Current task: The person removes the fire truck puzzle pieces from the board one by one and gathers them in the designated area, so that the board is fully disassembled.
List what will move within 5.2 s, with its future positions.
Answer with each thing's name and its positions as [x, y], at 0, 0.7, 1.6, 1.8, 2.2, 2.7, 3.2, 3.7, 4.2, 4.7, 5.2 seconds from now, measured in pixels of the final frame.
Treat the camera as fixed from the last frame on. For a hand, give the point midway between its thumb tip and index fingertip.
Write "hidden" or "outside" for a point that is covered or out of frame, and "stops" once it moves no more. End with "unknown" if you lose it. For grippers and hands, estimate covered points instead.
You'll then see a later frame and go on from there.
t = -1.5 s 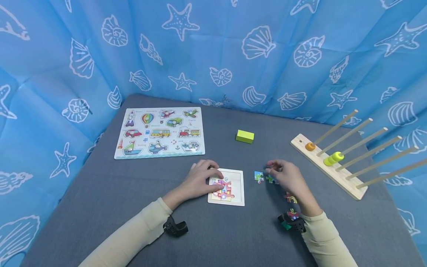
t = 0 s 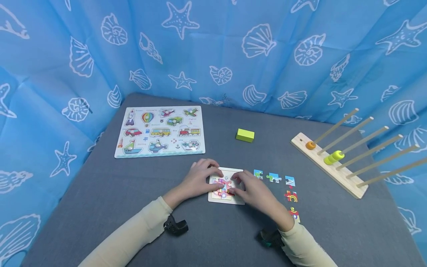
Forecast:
red and blue center jigsaw piece: [227, 184] [227, 184] [225, 184] [225, 184] [225, 184] [243, 182] [274, 192] stops
right hand: [235, 185] [233, 185] [235, 180] [233, 179] [231, 180] [250, 175] [281, 184] [283, 185] [282, 192] [280, 190] [241, 193]

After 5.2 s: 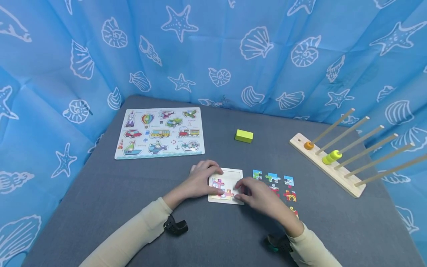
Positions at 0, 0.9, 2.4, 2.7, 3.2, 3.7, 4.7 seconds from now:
red and yellow jigsaw piece with wheel: [227, 195] [225, 195] [233, 194] [259, 199] [275, 210] [275, 211] hidden
right hand: [241, 193] [232, 194] [243, 192] [269, 196] [285, 208] [283, 209] [251, 194]

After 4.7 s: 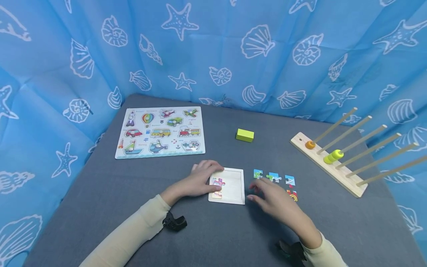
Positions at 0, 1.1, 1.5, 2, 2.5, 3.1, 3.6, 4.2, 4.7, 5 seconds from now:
jigsaw piece with fire truck window: [218, 182] [218, 184] [219, 183] [217, 183] [217, 183] [217, 183] [217, 184] [250, 183] [259, 189] [259, 189]
right hand: [252, 194] [225, 186] [225, 182] [225, 179] [224, 180] [224, 180] [224, 180] [256, 179] [265, 186] [267, 185]

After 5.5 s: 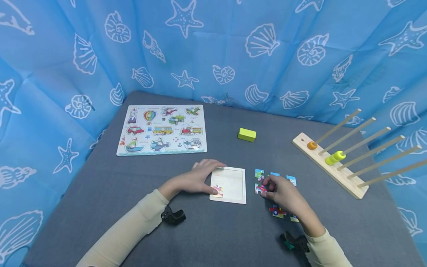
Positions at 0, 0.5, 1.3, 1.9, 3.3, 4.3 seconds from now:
red and yellow corner jigsaw piece with bumper: [219, 193] [219, 193] [219, 193] [219, 191] [261, 204] [260, 206]
right hand: [266, 190] [264, 184] [224, 194] [224, 192] [267, 202] [265, 208]

